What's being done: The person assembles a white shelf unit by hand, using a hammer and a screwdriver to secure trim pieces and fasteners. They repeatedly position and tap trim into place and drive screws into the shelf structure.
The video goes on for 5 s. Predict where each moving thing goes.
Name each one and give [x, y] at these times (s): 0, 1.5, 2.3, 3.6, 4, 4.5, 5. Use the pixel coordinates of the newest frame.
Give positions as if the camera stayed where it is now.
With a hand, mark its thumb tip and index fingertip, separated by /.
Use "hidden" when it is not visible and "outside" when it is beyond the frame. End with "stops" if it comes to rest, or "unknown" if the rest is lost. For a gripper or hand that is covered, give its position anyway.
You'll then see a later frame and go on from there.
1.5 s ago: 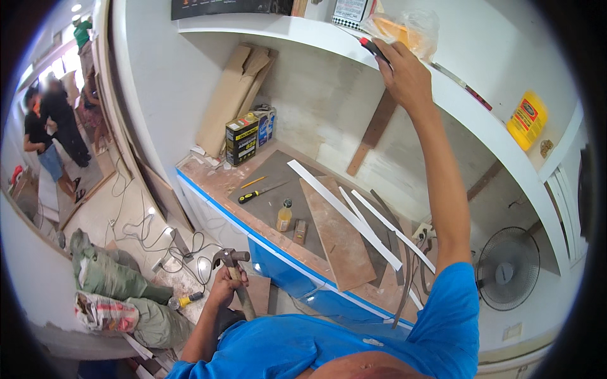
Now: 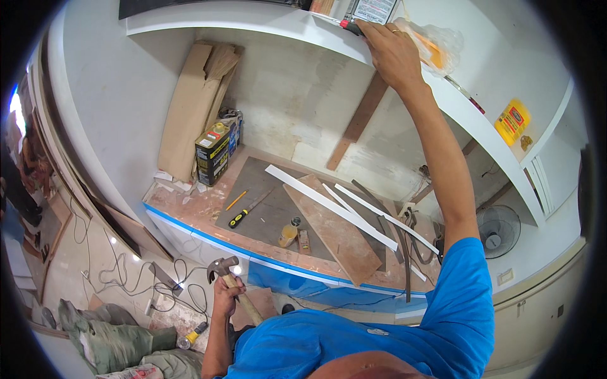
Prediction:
wooden-handled claw hammer: [233, 284] [234, 281] [242, 279] [252, 246] [254, 124] [254, 92] [257, 99]
left hand: [242, 291]/[234, 277] [242, 287]/[235, 274] [249, 284]/[244, 271] [261, 246]/[254, 229] [272, 125]/[260, 108] [273, 89]/[260, 69] [274, 96]/[260, 75]

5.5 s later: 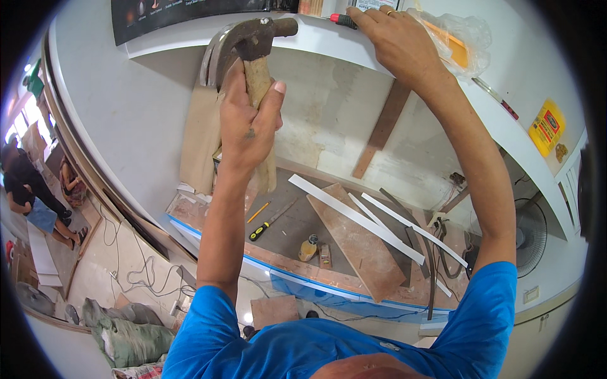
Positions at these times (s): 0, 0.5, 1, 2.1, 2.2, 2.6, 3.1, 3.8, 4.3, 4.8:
wooden-handled claw hammer: [259, 90] [271, 63] [277, 60] [277, 62] [278, 61] [279, 59] [278, 58] [268, 64] [270, 71] [271, 78]
left hand: [279, 82]/[264, 62] [290, 55]/[266, 33] [296, 53]/[272, 31] [295, 56]/[272, 33] [295, 56]/[272, 32] [295, 52]/[272, 33] [294, 50]/[272, 33] [284, 51]/[258, 38] [287, 60]/[266, 46] [288, 69]/[269, 55]
right hand: [367, 31]/[355, 20] [368, 27]/[357, 18] [368, 26]/[360, 17] [367, 25]/[361, 20] [367, 26]/[362, 20] [368, 26]/[362, 21] [368, 25]/[360, 20] [369, 27]/[364, 21] [379, 25]/[369, 18] [384, 31]/[366, 17]

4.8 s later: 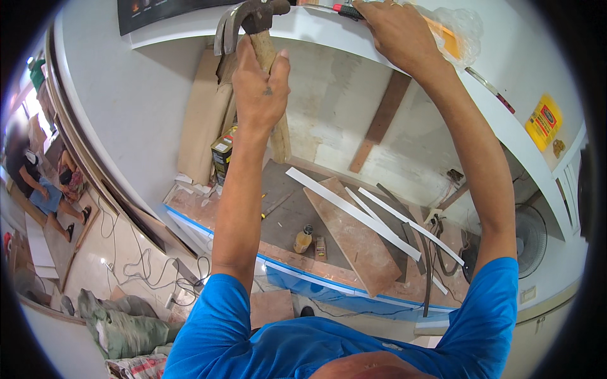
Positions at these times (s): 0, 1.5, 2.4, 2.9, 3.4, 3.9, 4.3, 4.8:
wooden-handled claw hammer: [267, 64] [256, 83] [254, 90] [253, 91] [274, 49] [277, 47] [280, 45] [275, 49]
left hand: [284, 55]/[266, 43] [269, 75]/[253, 58] [268, 82]/[252, 63] [266, 83]/[251, 65] [293, 42]/[272, 20] [295, 42]/[272, 20] [299, 40]/[275, 19] [293, 42]/[268, 23]

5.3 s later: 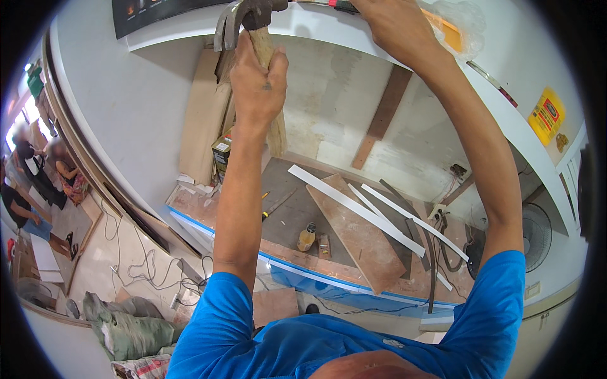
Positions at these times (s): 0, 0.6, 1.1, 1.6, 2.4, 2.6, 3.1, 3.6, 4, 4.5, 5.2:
wooden-handled claw hammer: [265, 59] [269, 61] [262, 65] [264, 67] [279, 48] [277, 46] [266, 50] [276, 47] [283, 46] [279, 48] [286, 43]
left hand: [278, 50]/[260, 38] [284, 55]/[267, 42] [277, 57]/[259, 44] [280, 58]/[264, 44] [299, 42]/[274, 20] [298, 39]/[268, 16] [282, 41]/[260, 23] [294, 42]/[271, 21] [303, 40]/[275, 17] [294, 42]/[273, 22] [304, 35]/[282, 19]

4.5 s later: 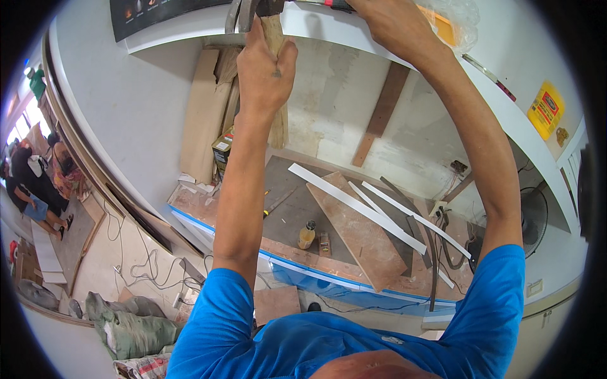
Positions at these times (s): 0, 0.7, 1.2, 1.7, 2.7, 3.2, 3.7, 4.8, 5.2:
wooden-handled claw hammer: [274, 47] [280, 42] [282, 44] [259, 74] [220, 48] [217, 58] [335, 275] [367, 257] [367, 257]
red and black handled blade tool: [335, 4] [341, 3] [342, 5] [370, 1] [342, 2] [382, 13] [460, 244] [314, 233] [215, 261]
left hand: [288, 41]/[267, 22] [297, 34]/[275, 18] [297, 38]/[273, 19] [281, 61]/[263, 48] [258, 18]/[248, 8] [246, 37]/[237, 31] [336, 281]/[345, 264] [327, 257]/[319, 225] [228, 276]/[222, 266]
right hand: [367, 9]/[355, 6] [372, 9]/[362, 7] [373, 10]/[359, 6] [394, 15]/[383, 1] [354, 5]/outside outside [459, 213]/[461, 192] [314, 238]/[316, 231] [317, 32]/[341, 11]

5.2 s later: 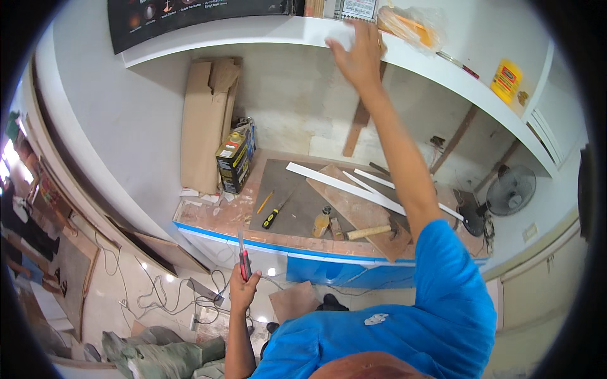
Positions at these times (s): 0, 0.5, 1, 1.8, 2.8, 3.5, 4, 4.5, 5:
red and black handled blade tool: [245, 262] [233, 285] [233, 184] [267, 56] [287, 27] [287, 26] [286, 23] [284, 24] [268, 29]
left hand: [261, 273]/[252, 266] [243, 297]/[237, 293] [237, 197]/[233, 182] [265, 71]/[263, 47] [272, 38]/[286, 18] [273, 35]/[283, 17] [271, 33]/[273, 18] [268, 36]/[270, 21] [262, 42]/[249, 33]
right hand: [327, 43]/[344, 26] [333, 6]/[336, 11] [320, 33]/[327, 19] [317, 34]/[324, 20] [301, 28]/[307, 29] [295, 27]/[303, 29] [293, 23]/[298, 29] [293, 26]/[298, 31] [318, 18]/[330, 16]

